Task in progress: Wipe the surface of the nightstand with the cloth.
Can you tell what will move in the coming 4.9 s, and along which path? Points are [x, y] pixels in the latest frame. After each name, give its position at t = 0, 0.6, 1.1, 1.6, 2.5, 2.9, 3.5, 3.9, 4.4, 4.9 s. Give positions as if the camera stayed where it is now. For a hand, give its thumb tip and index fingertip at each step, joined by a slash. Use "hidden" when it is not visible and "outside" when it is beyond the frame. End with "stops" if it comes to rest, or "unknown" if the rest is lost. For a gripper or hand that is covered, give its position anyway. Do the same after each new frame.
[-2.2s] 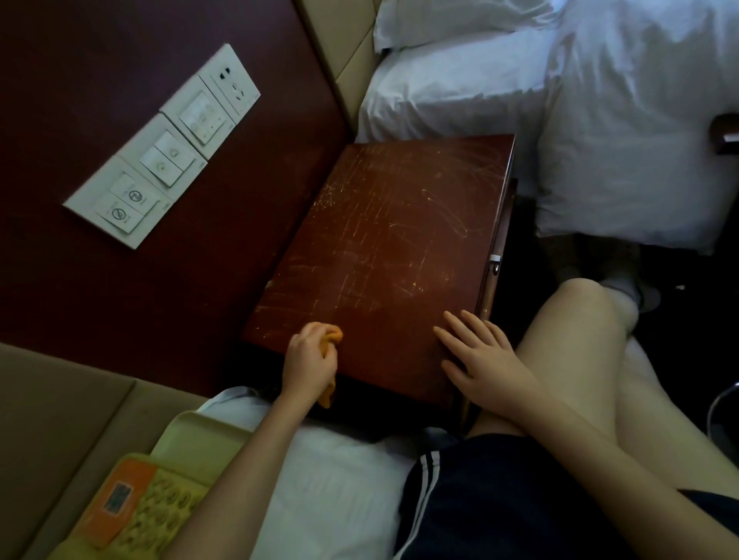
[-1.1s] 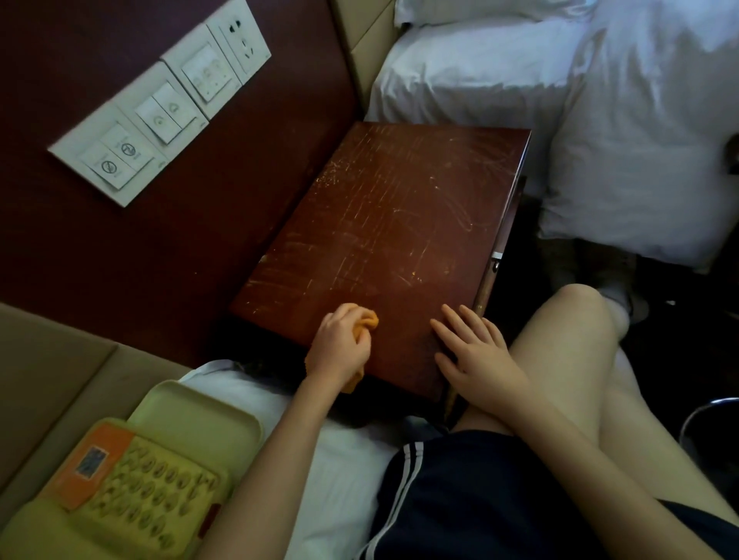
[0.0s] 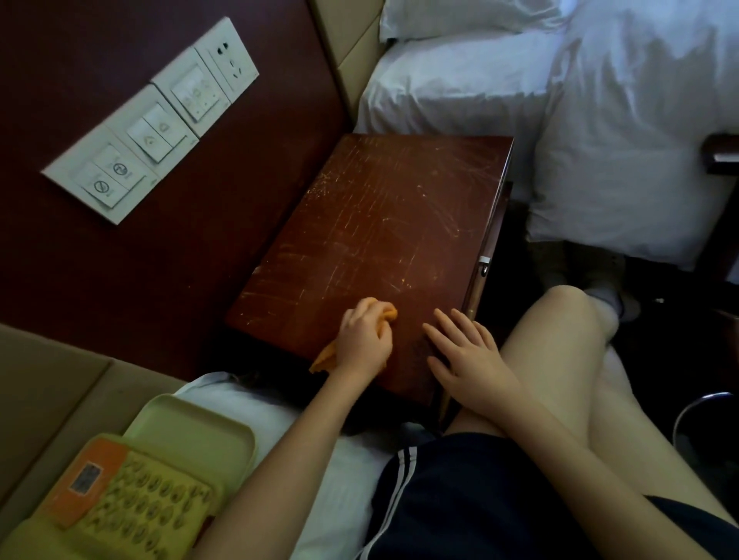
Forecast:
orange cloth: [360, 335] [361, 329] [356, 321] [355, 329] [378, 313] [371, 328] [369, 338] [404, 323] [405, 306] [392, 320]
left hand: [381, 320]/[389, 307] [383, 312]/[390, 298] [370, 303]/[377, 291] [369, 310]/[378, 299] [395, 290]/[396, 277] [390, 309]/[396, 296] [388, 320]/[397, 307] [432, 310]/[439, 295] [425, 283]/[427, 271] [413, 300]/[419, 288]
right hand: [426, 353]/[421, 316] [426, 352]/[420, 316] [427, 352]/[421, 315] [430, 350]/[426, 312] [439, 354]/[433, 314] [441, 353]/[437, 314] [443, 350]/[440, 313] [453, 348]/[450, 310] [461, 349]/[458, 314] [463, 345]/[461, 308]

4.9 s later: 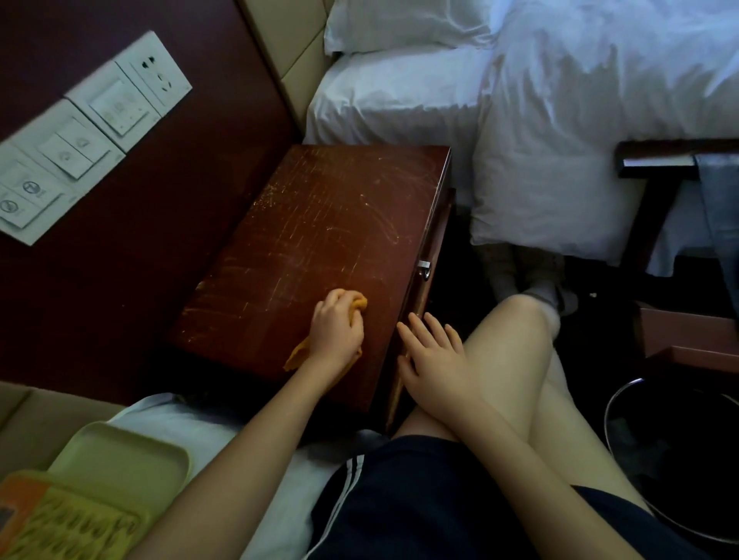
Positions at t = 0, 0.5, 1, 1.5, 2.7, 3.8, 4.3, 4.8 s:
orange cloth: [334, 329] [339, 339] [368, 324] [351, 324] [239, 387] [191, 368] [172, 363] [172, 365]
left hand: [354, 308]/[360, 295] [366, 324]/[376, 306] [396, 310]/[404, 297] [375, 307]/[382, 293] [242, 369]/[253, 355] [185, 352]/[194, 340] [168, 348]/[175, 338] [169, 348]/[177, 336]
right hand: [399, 349]/[397, 313] [400, 353]/[403, 315] [407, 350]/[410, 314] [406, 350]/[408, 314] [310, 379]/[292, 342] [317, 378]/[303, 342] [326, 380]/[310, 345] [335, 394]/[318, 355]

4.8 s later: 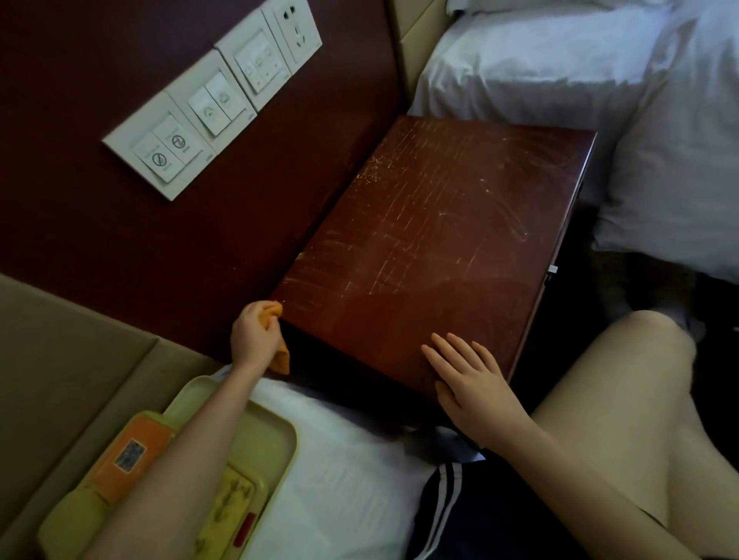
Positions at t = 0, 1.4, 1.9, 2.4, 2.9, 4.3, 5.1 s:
orange cloth: [273, 333] [272, 313] [284, 320] [310, 340] [297, 322] [293, 316] [288, 312]
left hand: [271, 315]/[278, 305] [269, 298]/[277, 288] [282, 304]/[291, 296] [310, 326]/[318, 313] [292, 308]/[301, 299] [289, 301]/[296, 293] [286, 299]/[294, 292]
right hand: [441, 395]/[428, 352] [444, 380]/[433, 342] [449, 385]/[437, 345] [448, 387]/[438, 346] [450, 389]/[439, 348] [447, 372]/[441, 333] [444, 373]/[435, 335]

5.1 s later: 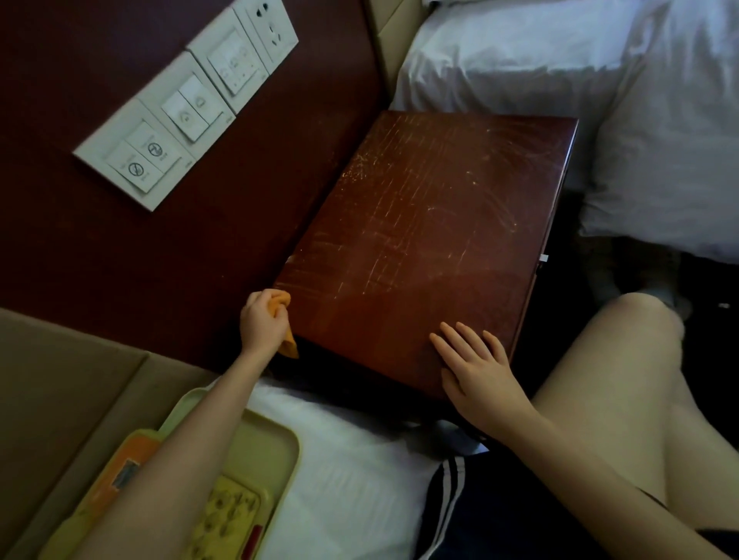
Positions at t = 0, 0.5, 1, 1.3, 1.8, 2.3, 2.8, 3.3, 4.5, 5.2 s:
orange cloth: [281, 318] [275, 310] [279, 304] [297, 318] [287, 304] [310, 329] [334, 331] [310, 316] stops
left hand: [278, 305]/[286, 296] [273, 290]/[282, 285] [276, 284]/[284, 279] [295, 302]/[305, 296] [282, 283]/[291, 278] [311, 307]/[320, 299] [333, 316]/[342, 306] [306, 301]/[315, 292] [311, 298]/[320, 290] [313, 298]/[322, 289]

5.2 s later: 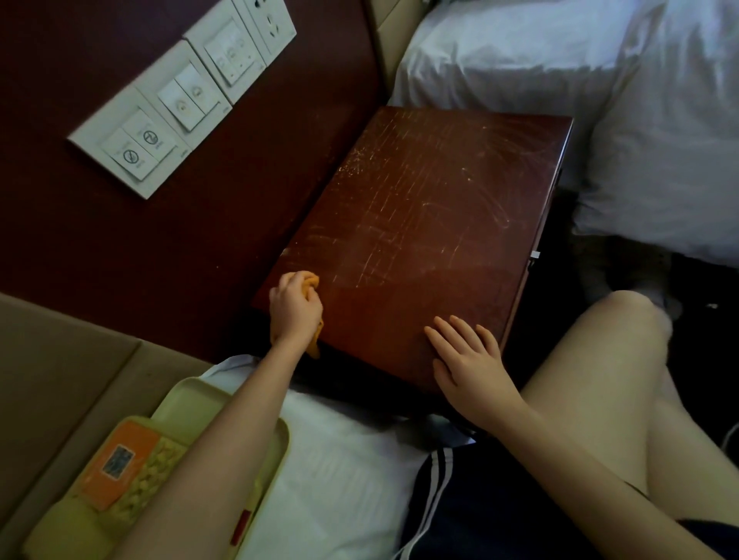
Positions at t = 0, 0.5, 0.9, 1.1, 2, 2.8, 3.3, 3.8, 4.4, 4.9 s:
orange cloth: [308, 308] [317, 306] [343, 322] [327, 308] [354, 318] [375, 329] [367, 314] [349, 317] [344, 316] [367, 320]
left hand: [307, 290]/[316, 281] [315, 283]/[324, 275] [347, 302]/[358, 291] [326, 284]/[336, 276] [360, 298]/[370, 287] [390, 305]/[400, 292] [386, 291]/[382, 274] [363, 288]/[359, 275] [351, 286]/[349, 275] [384, 297]/[383, 282]
right hand: [438, 365]/[431, 330] [436, 360]/[428, 325] [436, 360]/[429, 326] [438, 362]/[432, 328] [436, 355]/[428, 318] [442, 358]/[435, 321] [443, 356]/[436, 319] [447, 353]/[439, 320] [441, 346]/[433, 307] [447, 343]/[432, 301]

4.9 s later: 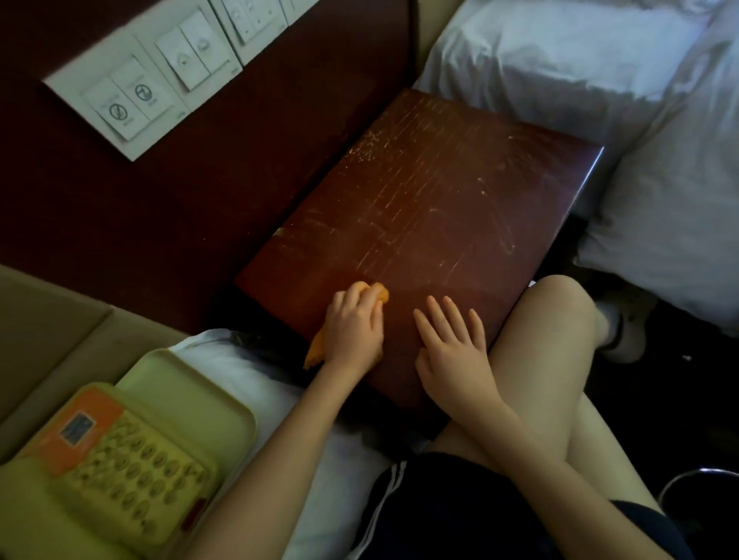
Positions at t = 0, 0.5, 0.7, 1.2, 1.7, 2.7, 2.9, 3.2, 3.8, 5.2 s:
orange cloth: [352, 322] [387, 332] [369, 336] [423, 335] [431, 319] [406, 331] [435, 307] [423, 335] [448, 331] [402, 336]
left hand: [373, 303]/[374, 286] [407, 304]/[405, 285] [375, 297]/[368, 284] [442, 301]/[436, 284] [456, 294]/[450, 277] [438, 315]/[443, 296] [467, 288]/[469, 273] [457, 330]/[469, 312] [482, 327]/[494, 311] [434, 327]/[443, 309]
right hand: [427, 362]/[421, 317] [452, 353]/[452, 307] [462, 364]/[460, 316] [509, 355]/[502, 303] [482, 362]/[481, 311] [483, 355]/[502, 313] [485, 355]/[503, 314] [488, 354]/[506, 313] [506, 358]/[514, 333] [471, 356]/[483, 322]

